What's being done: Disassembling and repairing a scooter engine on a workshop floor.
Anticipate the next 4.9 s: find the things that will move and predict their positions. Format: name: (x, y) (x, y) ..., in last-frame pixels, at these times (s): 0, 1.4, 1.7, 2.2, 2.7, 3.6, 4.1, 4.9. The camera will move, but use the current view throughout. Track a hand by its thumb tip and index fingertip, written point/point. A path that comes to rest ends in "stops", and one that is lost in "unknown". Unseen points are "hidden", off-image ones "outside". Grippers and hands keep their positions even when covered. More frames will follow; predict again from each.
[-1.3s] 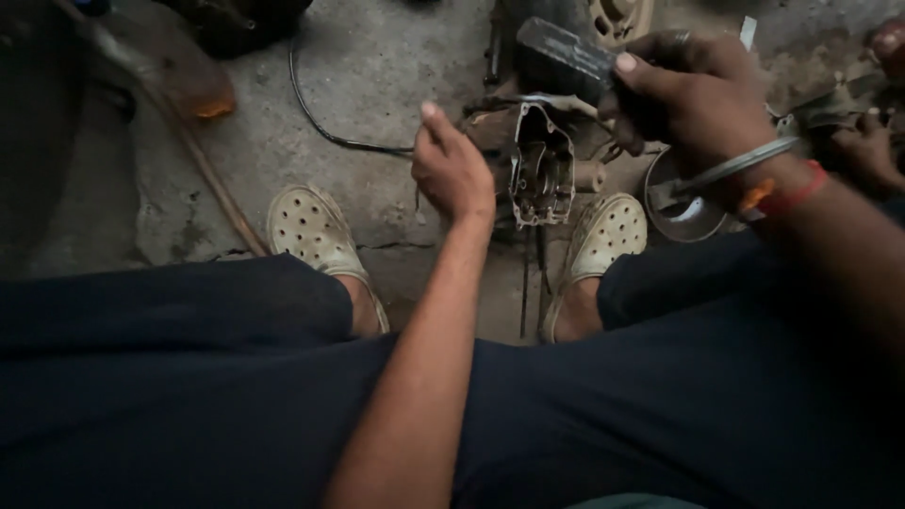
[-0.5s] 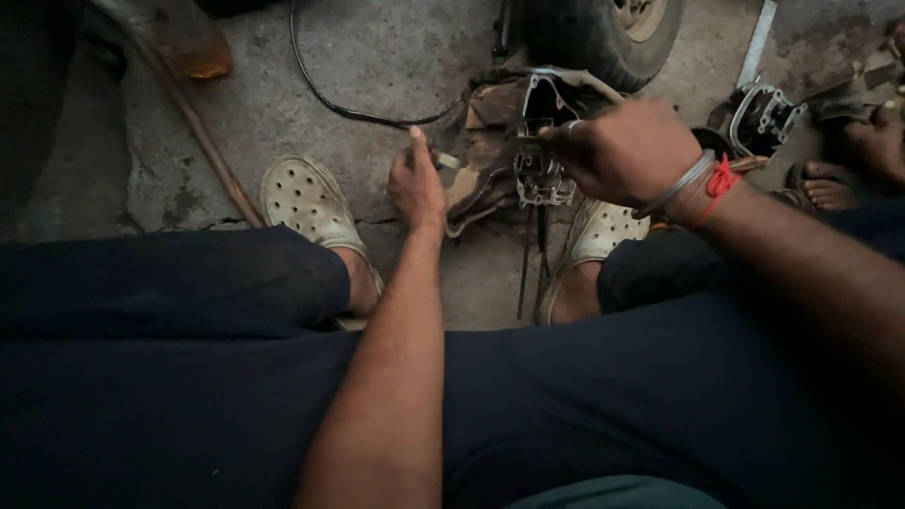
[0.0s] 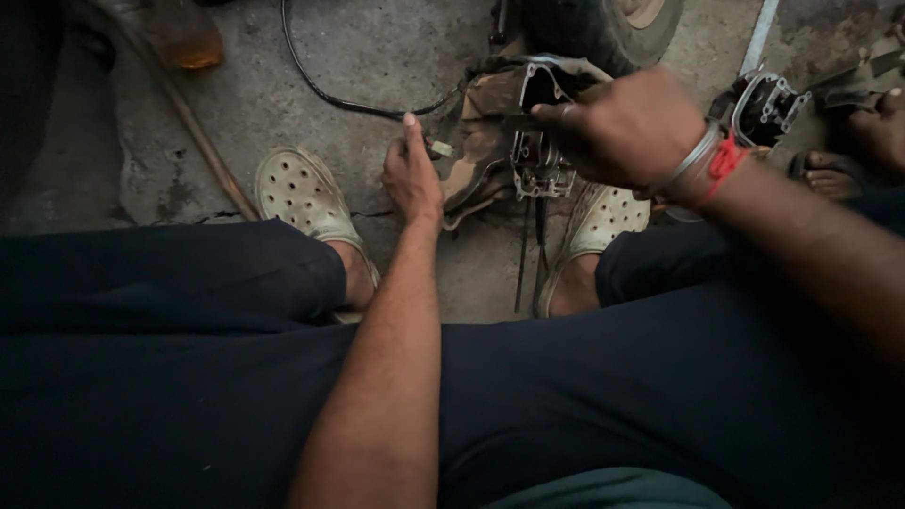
flat dark metal scraper blade: (525, 122) (523, 151) (521, 166) (511, 173) (509, 175) (515, 184) (501, 199) (484, 222)
right hand: (560, 137)/(546, 107) (558, 172)/(537, 136) (568, 181)/(536, 150) (553, 202)/(523, 166) (531, 223)/(528, 193) (535, 232)/(521, 188) (508, 241)/(507, 193) (501, 250)/(493, 217)

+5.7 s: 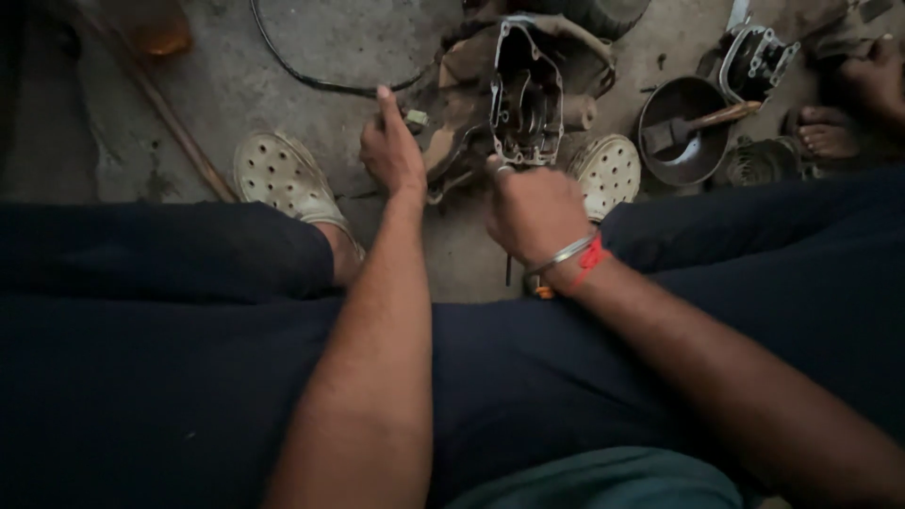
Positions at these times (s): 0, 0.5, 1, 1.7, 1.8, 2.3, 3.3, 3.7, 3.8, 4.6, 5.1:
flat dark metal scraper blade: (485, 167) (493, 162) (501, 157) (505, 161) (505, 161) (510, 165) (496, 183) (491, 180) (488, 185) (491, 178) (492, 190)
right hand: (496, 197)/(493, 161) (488, 184)/(493, 178) (496, 173)/(497, 163) (529, 181)/(525, 168) (526, 180)/(518, 161) (541, 200)/(521, 161) (492, 201)/(515, 182) (474, 196)/(487, 176) (470, 208)/(482, 192) (491, 200)/(508, 170) (493, 203)/(503, 195)

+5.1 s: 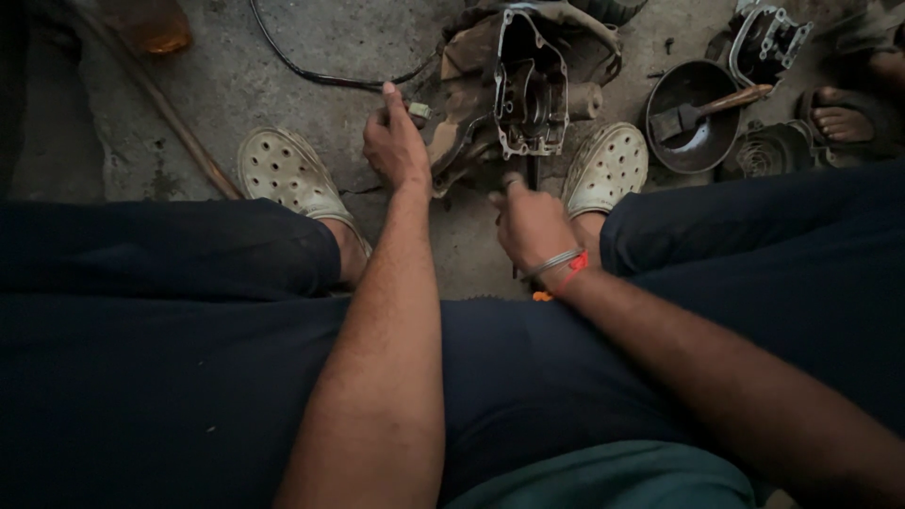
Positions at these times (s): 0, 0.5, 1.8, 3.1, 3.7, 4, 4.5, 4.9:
left hand: (388, 84)/(405, 109) (389, 85)/(406, 111) (391, 83)/(401, 110) (390, 83)/(401, 108) (388, 81)/(402, 106) (386, 79)/(401, 106) outside/(161, 18) outside
right hand: (497, 198)/(507, 190) (498, 198)/(502, 189) (512, 160)/(530, 152) (515, 156)/(531, 142) (504, 172)/(515, 154) (511, 148)/(525, 134) (508, 145)/(522, 135) (518, 146)/(527, 136)

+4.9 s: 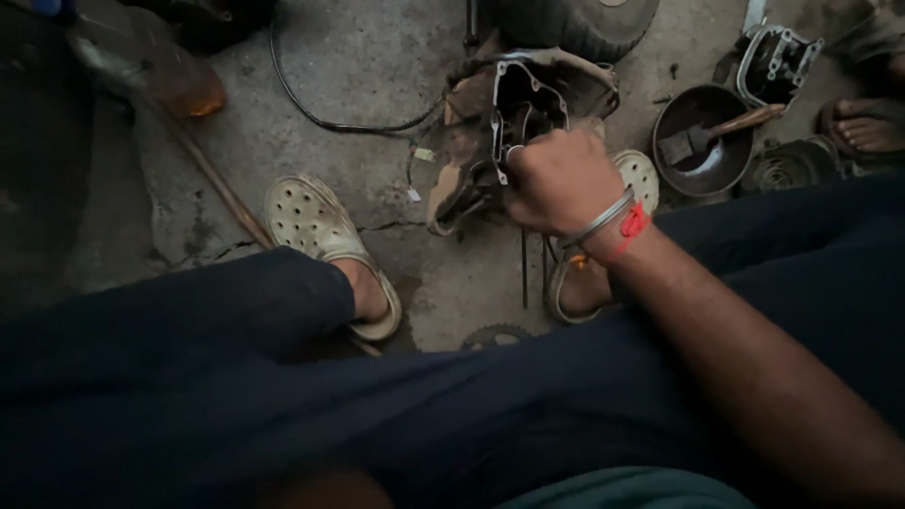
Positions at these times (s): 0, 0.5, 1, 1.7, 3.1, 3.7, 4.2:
left hand: (190, 42)/(149, 64) (273, 103)/(242, 106) (221, 48)/(207, 55) (347, 122)/(362, 146) (377, 126)/(389, 148) (366, 137)/(384, 161) (359, 135)/(385, 156)
right hand: (515, 190)/(523, 180) (509, 198)/(520, 186) (502, 198)/(516, 185) (533, 147)/(562, 130) (484, 132)/(480, 113) (487, 109)/(478, 83) (478, 132)/(487, 99)

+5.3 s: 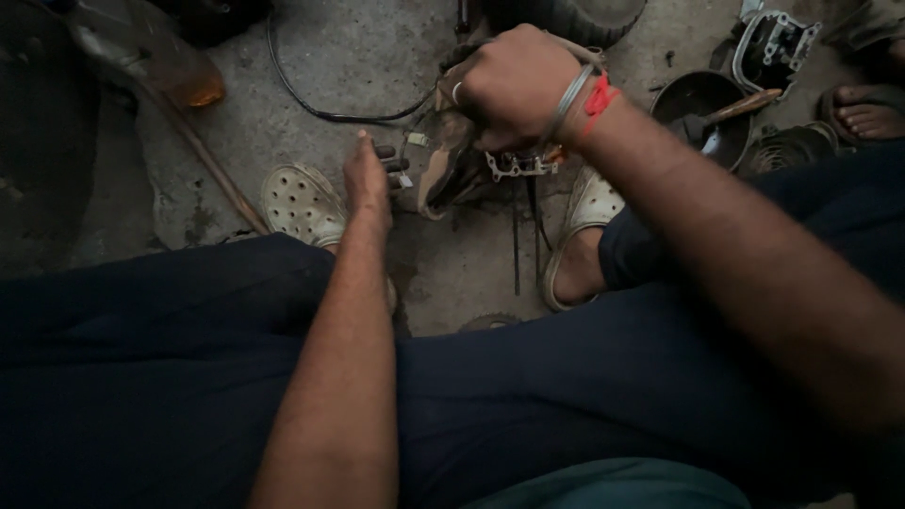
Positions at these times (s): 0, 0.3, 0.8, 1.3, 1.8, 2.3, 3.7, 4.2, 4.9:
left hand: (363, 130)/(390, 149) (362, 129)/(392, 149) (359, 133)/(389, 151) (361, 134)/(393, 153) (364, 130)/(390, 149) (362, 129)/(389, 146) (415, 119)/(420, 142) (416, 121)/(422, 148) (422, 139)/(410, 144)
right hand: (484, 126)/(490, 99) (479, 126)/(483, 98) (491, 122)/(487, 100) (494, 118)/(495, 93) (495, 123)/(497, 97) (473, 169)/(476, 149) (511, 117)/(532, 120) (497, 138)/(501, 123) (491, 127)/(475, 93)

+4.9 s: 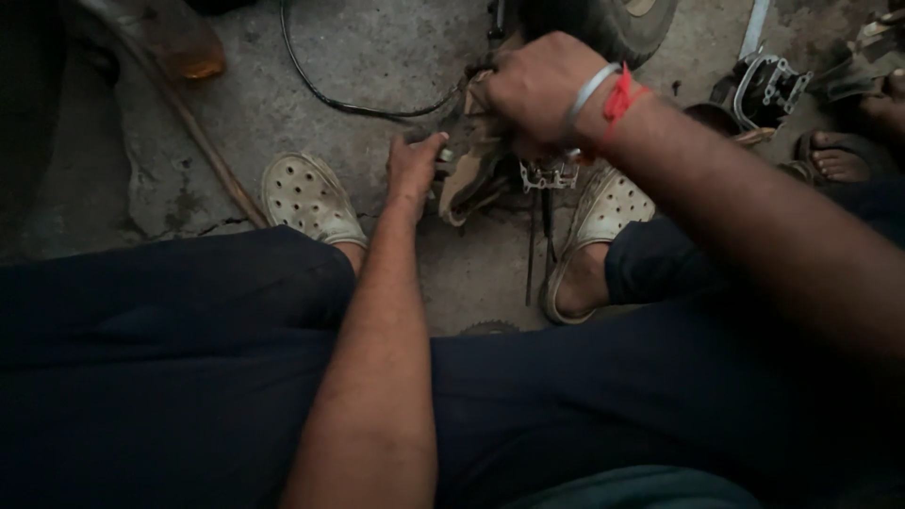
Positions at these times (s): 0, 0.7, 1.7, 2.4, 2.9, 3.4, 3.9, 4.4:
flat dark metal scraper blade: hidden hidden (520, 119) (517, 115) (512, 138) (515, 148) stops
right hand: (528, 127)/(516, 92) (501, 129)/(506, 114) (559, 137)/(538, 105) (541, 129)/(542, 112) (537, 149)/(557, 137) (544, 153)/(537, 140) (549, 158)/(541, 142) (546, 176)/(536, 151)

